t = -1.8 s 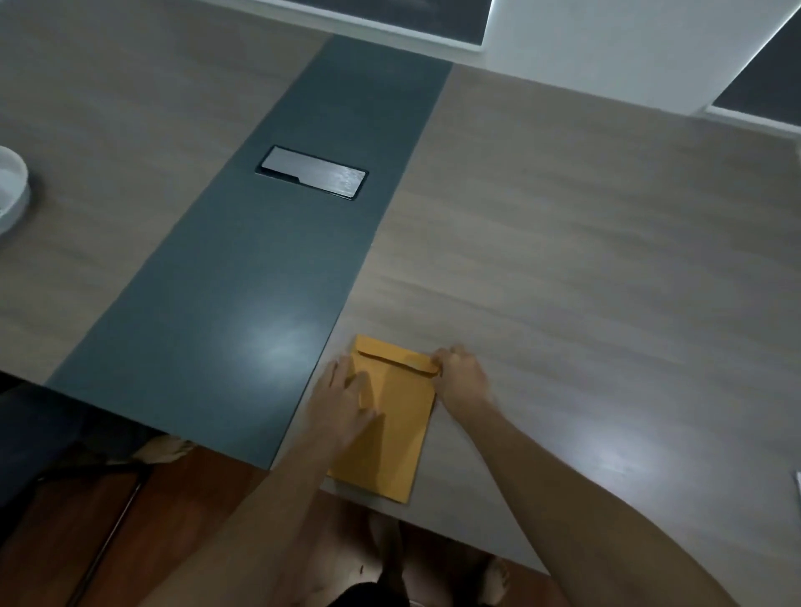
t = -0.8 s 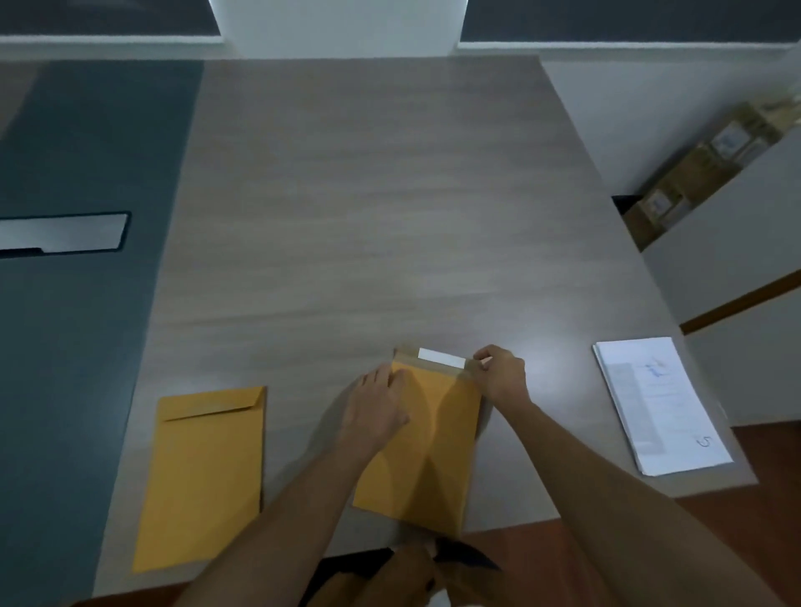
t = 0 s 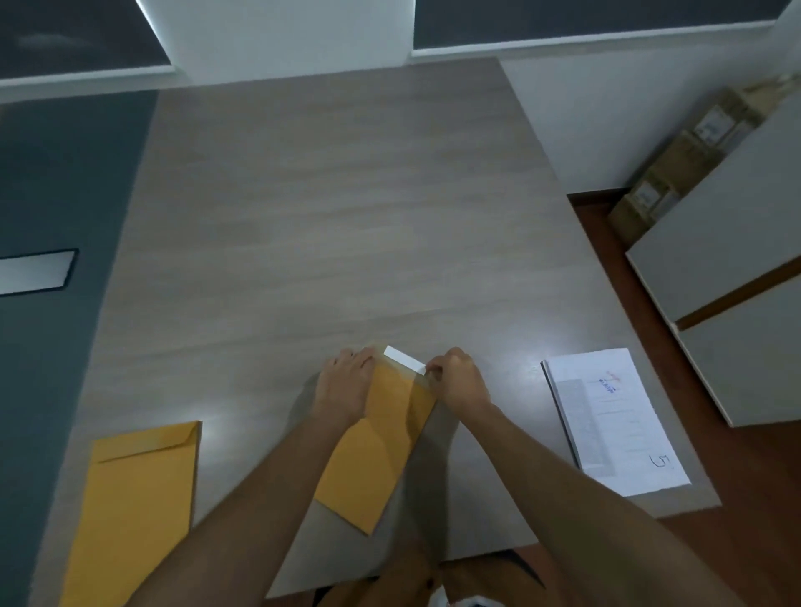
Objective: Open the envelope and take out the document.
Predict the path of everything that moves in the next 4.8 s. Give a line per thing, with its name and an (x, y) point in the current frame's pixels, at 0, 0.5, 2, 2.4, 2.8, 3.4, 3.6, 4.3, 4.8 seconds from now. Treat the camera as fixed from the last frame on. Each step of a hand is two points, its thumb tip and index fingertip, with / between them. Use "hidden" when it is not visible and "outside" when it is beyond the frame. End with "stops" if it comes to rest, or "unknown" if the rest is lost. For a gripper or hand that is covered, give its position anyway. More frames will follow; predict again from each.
yellow paper envelope: (377, 438) (358, 437) (358, 437) (358, 437) (358, 437) (358, 437) (358, 437) (358, 437) (367, 442)
white document marked 5: (615, 422) (615, 422) (620, 420) (618, 420) (622, 415) (501, 354) (447, 356) (395, 419) (456, 348)
left hand: (365, 402)/(371, 353) (470, 410)/(465, 381) (584, 410)/(577, 388) (588, 405)/(573, 379) (598, 391)/(590, 392) (467, 365)/(461, 351) (412, 382)/(398, 365) (354, 450)/(353, 430) (384, 404)/(362, 369)
right hand: (437, 371)/(429, 370) (518, 388)/(520, 380) (624, 423)/(665, 405) (624, 423)/(663, 407) (631, 421)/(667, 407) (542, 377)/(542, 363) (487, 380)/(487, 362) (421, 435)/(430, 410) (482, 365)/(495, 350)

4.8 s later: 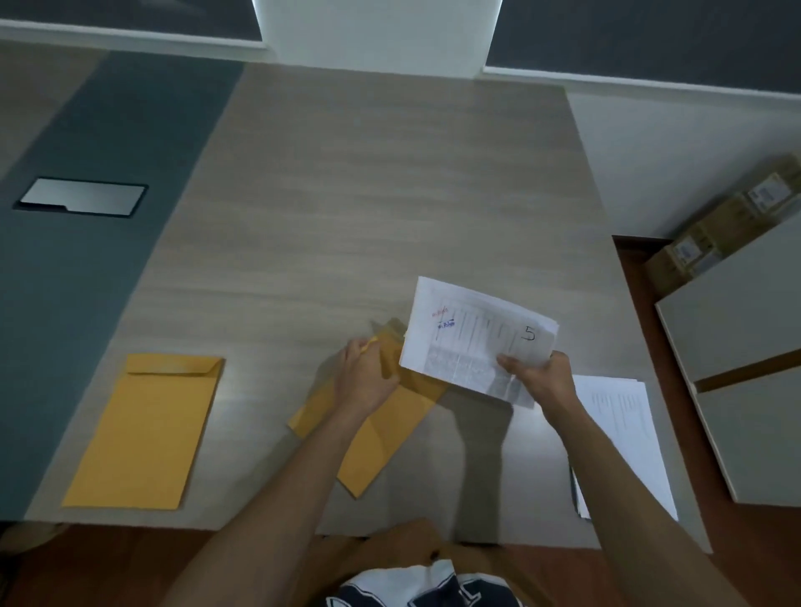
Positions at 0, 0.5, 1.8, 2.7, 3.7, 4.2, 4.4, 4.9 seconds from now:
yellow paper envelope: (372, 413) (374, 411) (362, 393) (364, 390) (383, 384) (375, 391) stops
white document marked 5: (477, 340) (480, 325) (458, 350) (448, 364) hidden hidden hidden hidden
white adhesive backing strip: (437, 351) (437, 351) (437, 351) (437, 351) (437, 351) (437, 351) (447, 368) (444, 349)
left hand: (396, 378)/(383, 342) (409, 400)/(401, 343) (405, 415)/(409, 327) (424, 422)/(418, 326) (433, 420)/(434, 323) (431, 403)/(420, 345) stops
right hand: (498, 360)/(514, 351) (503, 339)/(518, 329) (472, 357)/(470, 344) (456, 361)/(453, 353) (435, 372)/(429, 374) (447, 369)/(443, 347) (444, 367)/(439, 347) (458, 336)/(458, 335)

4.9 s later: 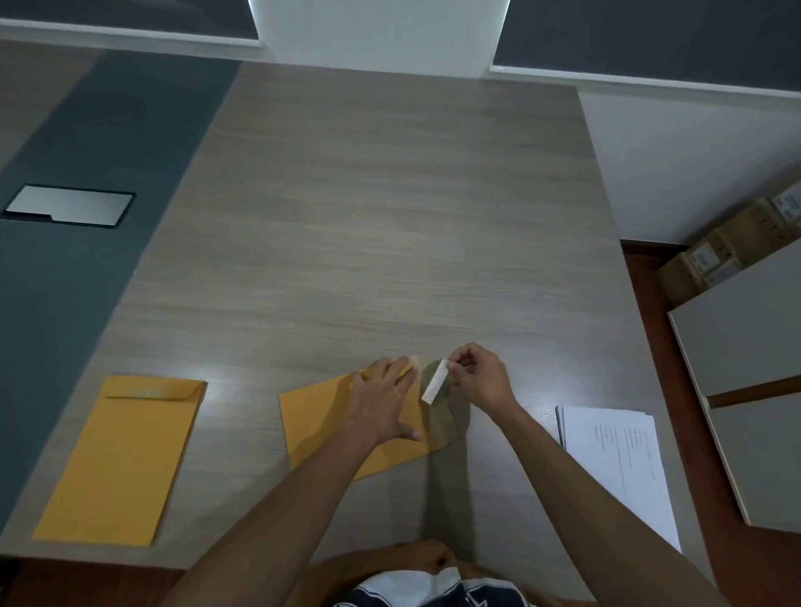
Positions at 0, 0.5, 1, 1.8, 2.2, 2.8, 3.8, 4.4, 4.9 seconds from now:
yellow paper envelope: (365, 419) (381, 418) (393, 421) (389, 433) (386, 432) (386, 432) (387, 432) (391, 401) (395, 322)
white adhesive backing strip: (436, 380) (510, 356) (504, 346) stops
left hand: (422, 433)/(413, 368) (431, 382)/(398, 338) (421, 387)/(391, 338) (394, 396)/(394, 349) (356, 410)/(376, 378) (354, 379)/(380, 358) (386, 402)/(375, 358) (384, 418)/(369, 343) (379, 353)/(369, 278)
right hand: (452, 364)/(452, 363) (534, 352)/(535, 346) (524, 352)/(525, 345) (437, 379)/(426, 348) (410, 398)/(398, 357) (461, 430)/(447, 391) (410, 423)/(438, 376) (401, 418)/(437, 356) (409, 332)/(434, 280)

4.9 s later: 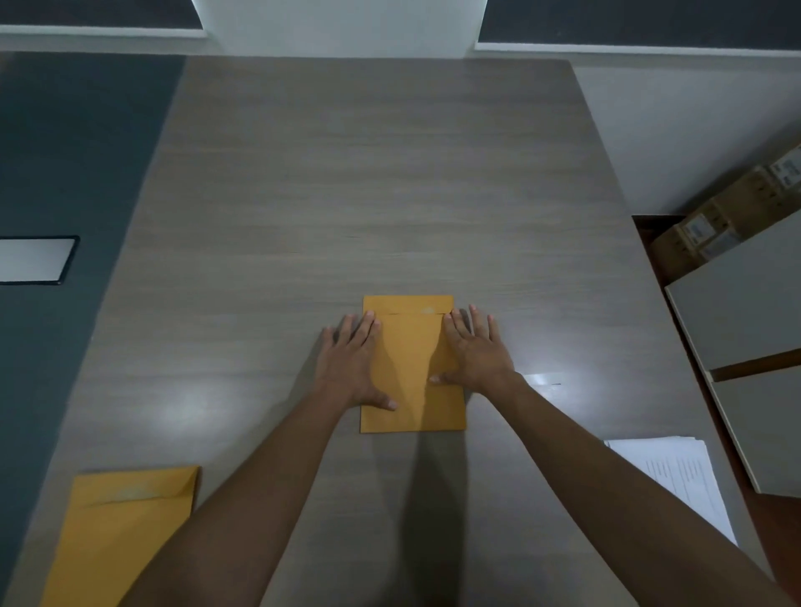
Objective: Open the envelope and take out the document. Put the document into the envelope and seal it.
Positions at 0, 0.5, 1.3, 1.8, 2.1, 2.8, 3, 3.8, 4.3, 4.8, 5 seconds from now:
yellow paper envelope: (115, 538) (115, 538) (146, 540) (275, 522) (314, 529) (339, 524) (339, 541) stops
white printed sheets with blue writing: (676, 486) (676, 486) (676, 486) (676, 486) (676, 486) (676, 486) (676, 486) (662, 523) stops
left hand: (399, 406)/(375, 316) (398, 396)/(381, 330) (179, 555)/(131, 534) (308, 560)/(298, 516) (343, 544)/(336, 504) (439, 517)/(427, 506) (500, 527)/(494, 519) (674, 543)/(654, 531) (669, 537)/(648, 520) (666, 533)/(648, 518) (664, 530)/(653, 514)
right hand: (429, 376)/(449, 310) (434, 370)/(447, 323) (260, 517)/(265, 476) (335, 508)/(338, 465) (401, 496)/(397, 490) (478, 506)/(487, 494) (550, 504)/(556, 491) (696, 536)/(737, 517) stops

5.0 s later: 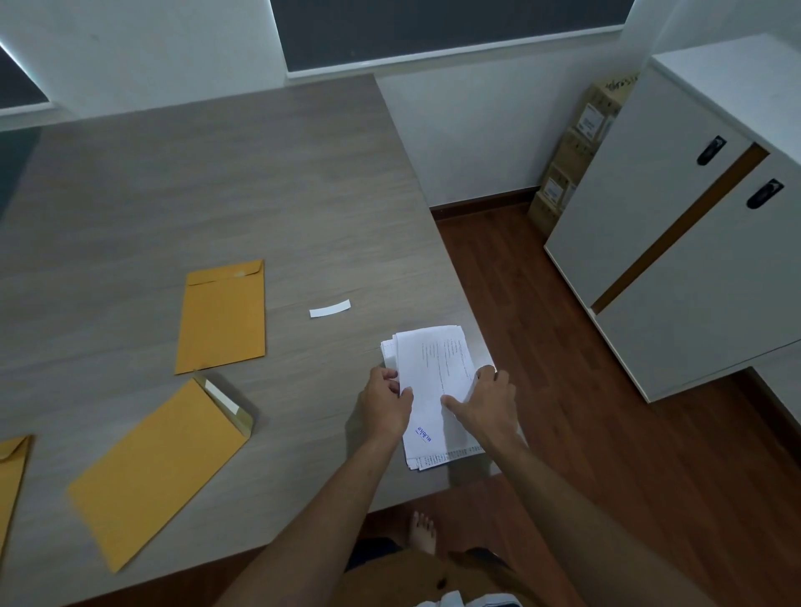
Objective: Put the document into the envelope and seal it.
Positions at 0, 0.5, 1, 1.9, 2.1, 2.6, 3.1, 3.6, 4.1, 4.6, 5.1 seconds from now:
yellow paper envelope: (161, 471) (161, 471) (161, 471) (161, 471) (161, 471) (161, 471) (161, 471) (161, 471) (172, 461) (183, 458) (176, 452)
white printed sheets with blue writing: (438, 395) (438, 394) (439, 397) (388, 361) (347, 353) (219, 372) (186, 441) (186, 448) (252, 377) (258, 368) (260, 386)
left hand: (405, 389)/(397, 380) (411, 383)/(411, 376) (416, 379)/(397, 349) (359, 362)/(357, 354) (315, 361)/(316, 355) (181, 399)/(174, 387) (148, 468)/(139, 449) (150, 471)/(134, 458) (191, 434)/(179, 398) (215, 446)/(196, 392) (210, 452)/(209, 387)
right hand: (442, 392)/(479, 372) (446, 391)/(481, 375) (448, 392)/(480, 374) (417, 367)/(449, 348) (377, 354)/(399, 343) (245, 379)/(257, 360) (199, 441)/(207, 424) (186, 463)/(210, 435) (253, 378)/(280, 371) (261, 364)/(289, 358) (259, 384)/(261, 370)

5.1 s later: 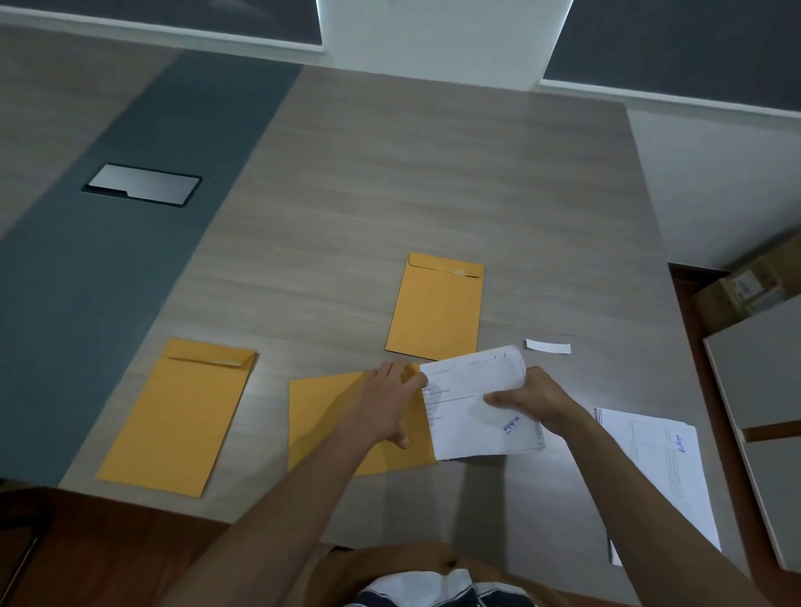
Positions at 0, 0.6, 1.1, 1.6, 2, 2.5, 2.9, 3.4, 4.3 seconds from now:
yellow paper envelope: (360, 422) (370, 419) (379, 418) (388, 416) (391, 419) (388, 421) (385, 427) stops
white printed sheets with blue writing: (477, 403) (468, 408) (464, 409) (457, 419) hidden hidden hidden hidden hidden
left hand: (410, 444)/(422, 379) (428, 468)/(437, 362) (436, 463)/(446, 359) (444, 465)/(457, 359) (446, 470)/(462, 364) (445, 464)/(443, 370) (449, 432)/(448, 373) stops
right hand: (489, 405)/(488, 390) (461, 411)/(465, 396) (463, 400)/(460, 400) (454, 407)/(454, 411) (461, 414)/(452, 412) (470, 404)/(467, 407) (467, 403)/(461, 382) (460, 396)/(462, 390) (458, 403)/(461, 391)

